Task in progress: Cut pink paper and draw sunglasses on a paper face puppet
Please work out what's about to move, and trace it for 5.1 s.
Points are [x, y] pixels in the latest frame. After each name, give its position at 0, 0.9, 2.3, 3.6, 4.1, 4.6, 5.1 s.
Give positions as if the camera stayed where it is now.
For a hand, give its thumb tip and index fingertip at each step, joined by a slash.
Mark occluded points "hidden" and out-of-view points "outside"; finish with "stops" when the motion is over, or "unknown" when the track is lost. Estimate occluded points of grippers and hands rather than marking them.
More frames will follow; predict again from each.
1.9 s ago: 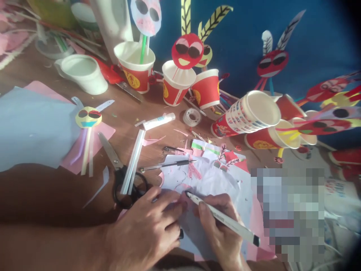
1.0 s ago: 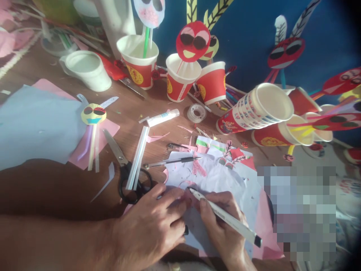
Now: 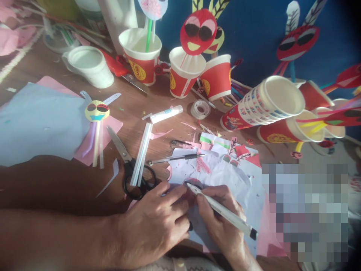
white marker with black tip: [222, 210] [232, 212] [229, 214] [224, 214] [220, 211] stops
right hand: [202, 194]/[204, 199] [211, 197]/[214, 204] [208, 197]/[211, 202] [205, 197]/[208, 202] [202, 194]/[203, 202] stops

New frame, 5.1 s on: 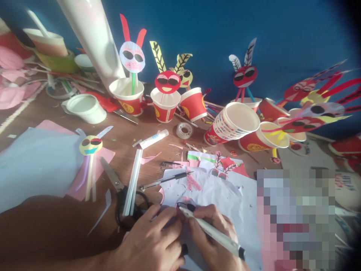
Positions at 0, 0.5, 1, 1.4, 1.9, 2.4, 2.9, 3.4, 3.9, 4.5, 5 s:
left hand: [189, 257]/[181, 243] [191, 256]/[180, 240] [191, 254]/[179, 241] [191, 256]/[180, 241] [185, 238]/[181, 235] [186, 240]/[182, 238] [186, 237]/[184, 232] [192, 253]/[180, 241] [191, 253]/[183, 239] [192, 250]/[180, 239] [193, 257]/[180, 241]
right hand: [194, 216]/[195, 224] [193, 216]/[195, 222] [194, 215]/[196, 222] [194, 215]/[197, 223] [196, 216]/[200, 224] [194, 217]/[198, 226] [195, 217]/[198, 226] [195, 218]/[197, 226] [195, 217]/[198, 225] [200, 216]/[203, 224] [197, 215]/[199, 222]

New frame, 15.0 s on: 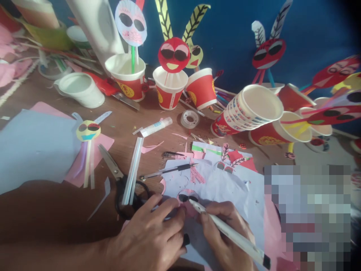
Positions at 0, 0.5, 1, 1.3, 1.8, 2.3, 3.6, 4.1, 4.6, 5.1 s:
white marker with black tip: [228, 232] [219, 229] [218, 228] [217, 228] [217, 230] [218, 230] [267, 238] [250, 228] [235, 243] [246, 229]
right hand: [205, 211]/[208, 220] [198, 208]/[201, 215] [197, 209]/[199, 215] [197, 208]/[198, 213] [196, 209]/[198, 215] [197, 210]/[198, 217] [243, 216]/[243, 213] [228, 209]/[228, 217] [215, 215]/[212, 213] [222, 210]/[221, 215]

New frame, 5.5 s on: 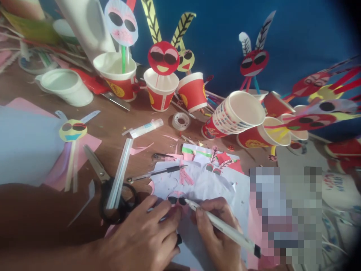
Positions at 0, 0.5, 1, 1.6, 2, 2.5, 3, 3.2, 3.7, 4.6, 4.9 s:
white marker with black tip: [222, 226] [220, 227] [216, 228] [216, 226] [215, 227] [219, 228] [223, 229] [222, 229] [231, 228] [204, 229] [204, 229]
right hand: [199, 207]/[201, 216] [196, 208]/[199, 215] [194, 206]/[198, 213] [194, 205]/[198, 214] [193, 207]/[197, 214] [195, 205]/[199, 214] [199, 206]/[204, 216] [200, 206]/[204, 216] [210, 208]/[211, 210] [186, 209]/[187, 214] [185, 209]/[187, 214]

